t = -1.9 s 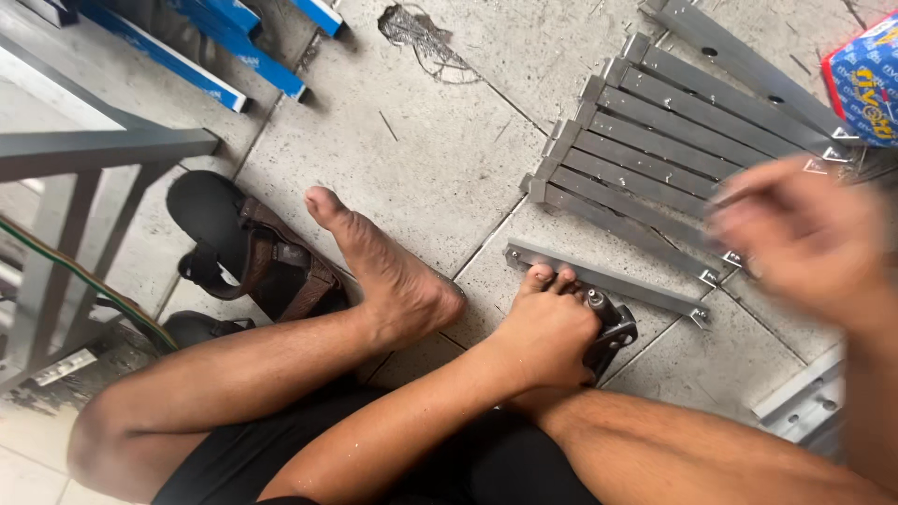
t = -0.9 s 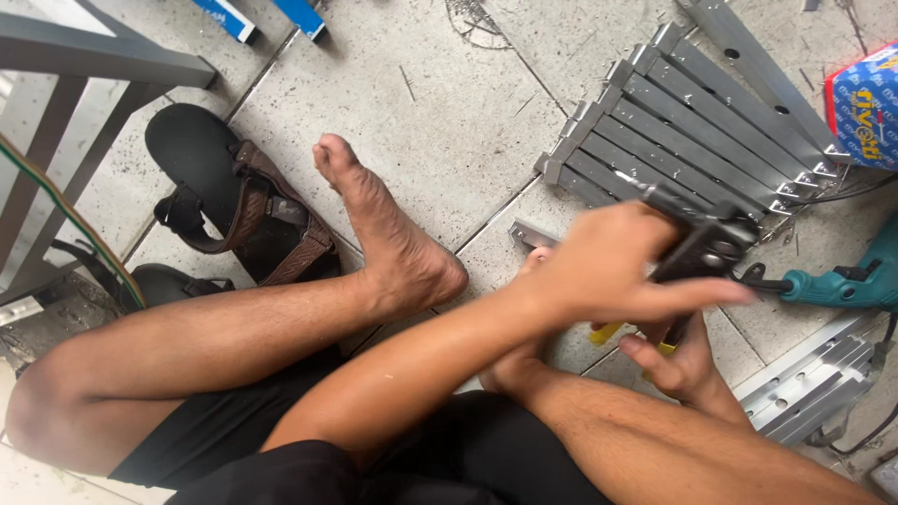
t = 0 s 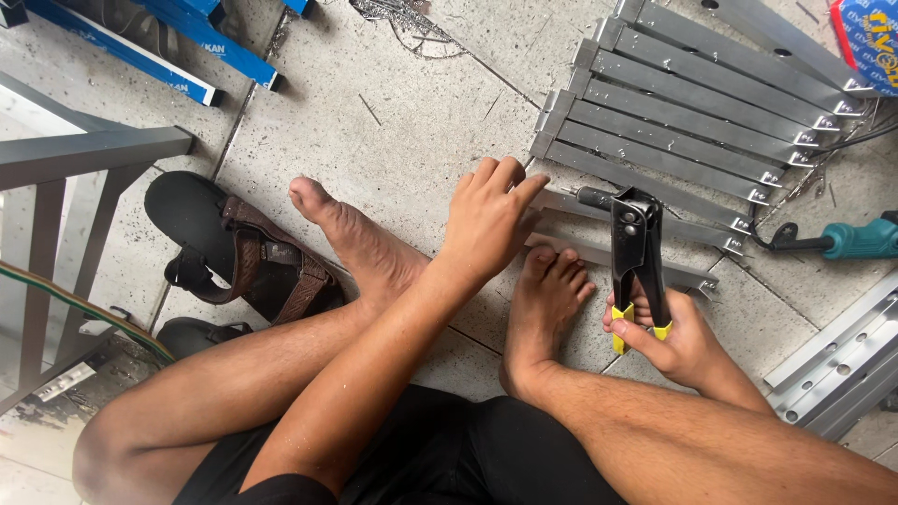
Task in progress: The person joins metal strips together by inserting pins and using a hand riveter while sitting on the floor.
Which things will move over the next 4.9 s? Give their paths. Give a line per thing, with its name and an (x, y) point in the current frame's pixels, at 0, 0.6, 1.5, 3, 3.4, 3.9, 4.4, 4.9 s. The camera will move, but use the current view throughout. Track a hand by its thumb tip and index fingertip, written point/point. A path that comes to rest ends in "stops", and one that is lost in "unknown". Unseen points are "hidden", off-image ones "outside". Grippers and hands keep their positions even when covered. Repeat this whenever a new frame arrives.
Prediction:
hand riveter with yellow grips: (637, 260) (617, 255) (604, 251) (587, 241) (594, 250) (595, 255) (583, 249) (586, 269)
aluminium strip: (654, 226) (648, 225) (633, 220) stops
left hand: (531, 217)/(538, 185) (525, 201)/(523, 207) (520, 203)/(521, 193) (522, 247)/(501, 227) (569, 200)/(610, 227) (564, 200)/(606, 234) (534, 203)/(592, 239) (517, 198)/(578, 238)
right hand: (605, 326)/(607, 307) (604, 309)/(611, 314) (626, 291)/(613, 303) (594, 274)/(607, 308) (587, 288)/(611, 304) (584, 315)/(613, 332) (583, 306)/(605, 315) (638, 380)/(648, 286)

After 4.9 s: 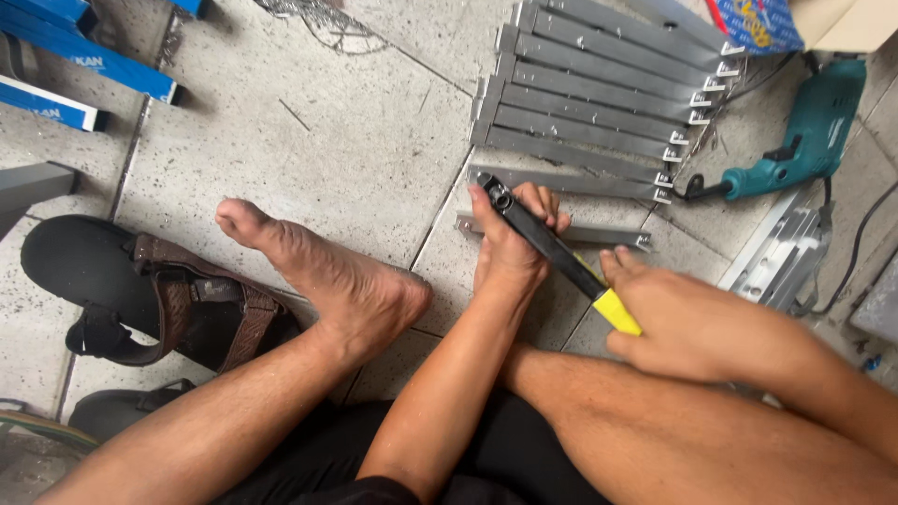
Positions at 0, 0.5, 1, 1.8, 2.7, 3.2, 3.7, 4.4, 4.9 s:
hand riveter with yellow grips: (547, 245) (539, 228) (575, 218) (574, 217) (563, 228) (563, 219) (561, 227) (662, 232) (592, 230)
aluminium strip: (570, 184) (570, 184) (570, 184) (570, 184) (570, 184) (570, 184) (570, 184) (570, 184) (601, 197)
left hand: (470, 186)/(535, 217) (467, 184)/(542, 211) (554, 158)/(558, 204) (570, 156)/(566, 199) (521, 178)/(542, 191) (526, 168)/(559, 201) (517, 174)/(551, 205) (680, 230)/(643, 206) (496, 226)/(490, 201)
right hand: (613, 340)/(603, 251) (563, 283)/(581, 273) (633, 302)/(622, 297) (549, 299)/(570, 282) (621, 306)/(611, 290) (577, 283)/(605, 275) (601, 296)/(588, 265) (737, 321)/(704, 279) (624, 305)/(599, 275)

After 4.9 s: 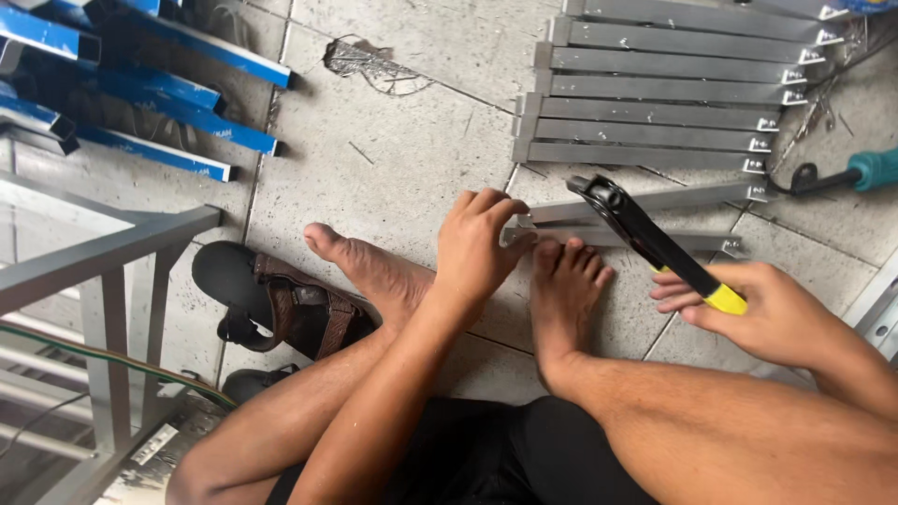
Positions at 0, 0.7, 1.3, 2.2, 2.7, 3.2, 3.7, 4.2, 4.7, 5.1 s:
hand riveter with yellow grips: (643, 236) (647, 218) (889, 322) (765, 245) (631, 255) (659, 259) (657, 234) (704, 213) (682, 216) (664, 233)
aluminium strip: (645, 201) (652, 210) (630, 220) (622, 220) stops
aluminium strip: (643, 157) (643, 157) (643, 157) (643, 157) (643, 157) (643, 157) (643, 157) (652, 155) (647, 158) (642, 175)
blind rivet pin: hidden hidden hidden hidden hidden (663, 201) (620, 191) (613, 149) (595, 159) (575, 184)
left hand: (533, 236)/(524, 213) (525, 216)/(528, 211) (508, 247)/(532, 215) (805, 289)/(731, 248) (646, 287)/(613, 250) (673, 293)/(635, 238) (710, 252)/(636, 236) (536, 172)/(529, 167) (521, 166)/(514, 154) (522, 196)/(505, 178)
right hand: (681, 316)/(653, 283) (689, 274)/(677, 271) (852, 435)/(844, 389) outside outside (669, 192)/(634, 173) (731, 267)/(682, 139) (686, 282)/(669, 268) (657, 286)/(663, 270) (668, 295)/(668, 284)

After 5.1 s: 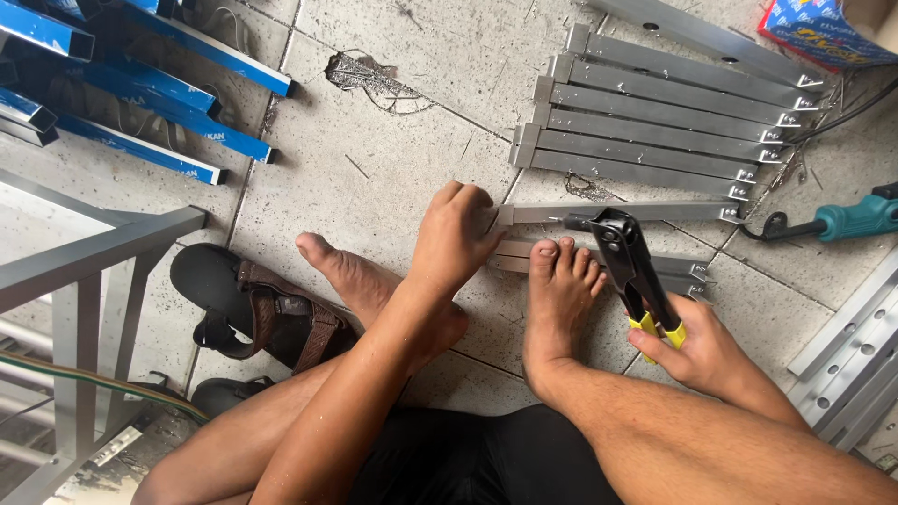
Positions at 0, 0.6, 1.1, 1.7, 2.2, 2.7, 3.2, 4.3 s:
hand riveter with yellow grips: (633, 274) (603, 267) (599, 264) (582, 250) (581, 244) (567, 248) (570, 237) (590, 265)
blind rivet pin: (554, 219) (522, 223) (520, 218) (513, 210) hidden hidden hidden hidden
left hand: (502, 228)/(487, 209) (502, 224)/(496, 219) (513, 223)/(505, 224) (507, 218)/(504, 218) (502, 218)/(503, 218) (500, 222)/(498, 201) (501, 219)/(497, 194) (531, 224)/(589, 237)
right hand: (632, 333)/(634, 322) (618, 317)/(610, 304) (629, 304)/(606, 303) (616, 286)/(630, 310) (616, 279)/(641, 298) (600, 284)/(631, 286) (600, 273)/(627, 290) (660, 338)/(640, 289)

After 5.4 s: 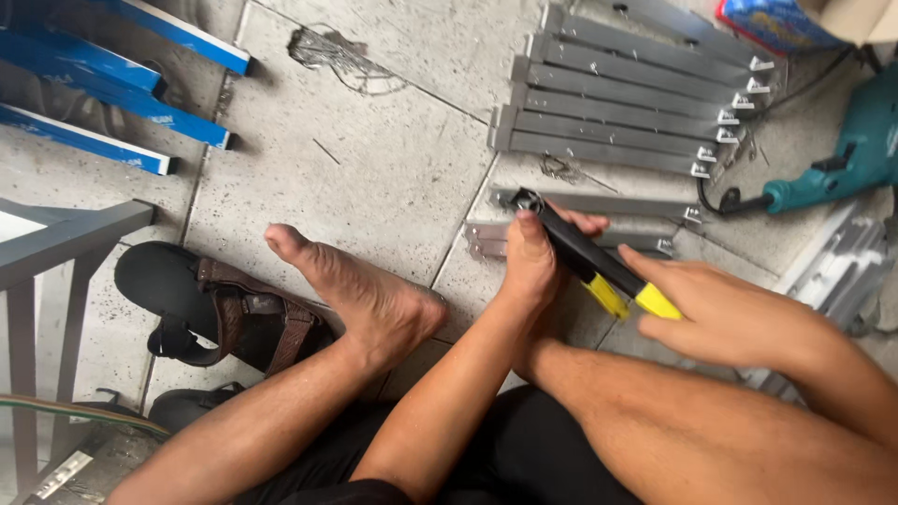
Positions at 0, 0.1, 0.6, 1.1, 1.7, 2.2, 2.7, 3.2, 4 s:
hand riveter with yellow grips: (582, 255) (566, 252) (572, 245) (602, 258) (571, 304) (573, 306) (577, 304) (588, 293) (585, 290)
aluminium strip: (598, 205) (598, 205) (622, 190) (610, 182) (573, 221) stops
aluminium strip: (603, 153) (603, 153) (603, 153) (603, 153) (603, 153) (623, 184) (607, 172) (598, 179) (598, 179)
left hand: (523, 216)/(574, 225) (517, 207)/(570, 230) (540, 204)/(582, 226) (621, 270)/(590, 253) (594, 329)/(561, 274) (580, 341)/(560, 270) (575, 343)/(572, 257) (585, 331)/(574, 255) (584, 333)/(574, 247)
right hand: (645, 317)/(621, 244) (589, 333)/(593, 289) (577, 292)/(592, 295) (633, 240)/(623, 241) (575, 236)/(571, 212) (601, 193)/(598, 174) (582, 171)/(570, 160) outside outside

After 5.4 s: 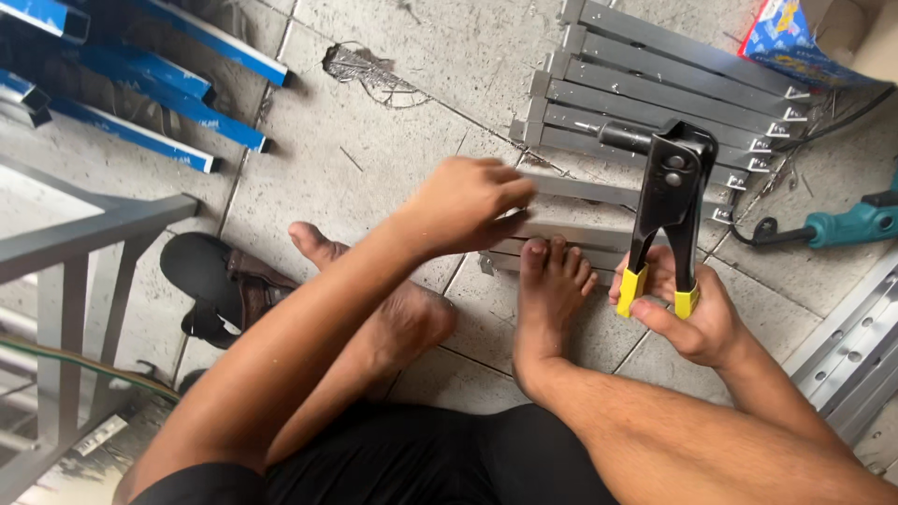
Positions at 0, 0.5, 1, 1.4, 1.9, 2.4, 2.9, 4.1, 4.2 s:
hand riveter with yellow grips: (668, 208) (623, 240) (620, 240) (599, 228) (583, 223) (575, 218) (581, 210) (578, 229) (574, 233)
aluminium strip: (615, 196) (635, 197) (635, 192) (627, 199) (627, 194) (628, 194) (636, 185) (622, 187) (622, 187)
small metal bracket: hidden (498, 191) (519, 180) (519, 158) (523, 158) (520, 159) (522, 161) hidden hidden
blind rivet pin: (584, 128) (543, 176) (544, 175) (528, 167) hidden hidden hidden hidden hidden
left hand: (535, 211)/(513, 207) (498, 196)/(488, 195) (514, 192)/(509, 190) (506, 165)/(512, 157) (515, 169)/(517, 167) (514, 169)/(515, 168) (516, 172)/(510, 171) (539, 165)/(589, 199) (541, 169)/(588, 202)
right hand: (635, 306)/(629, 259) (618, 322)/(614, 305) (617, 321)/(614, 307) (609, 291)/(613, 294) (599, 282)/(607, 302) (619, 265)/(628, 286) (615, 246)/(638, 289) (570, 286)/(594, 293) (557, 300)/(592, 303)

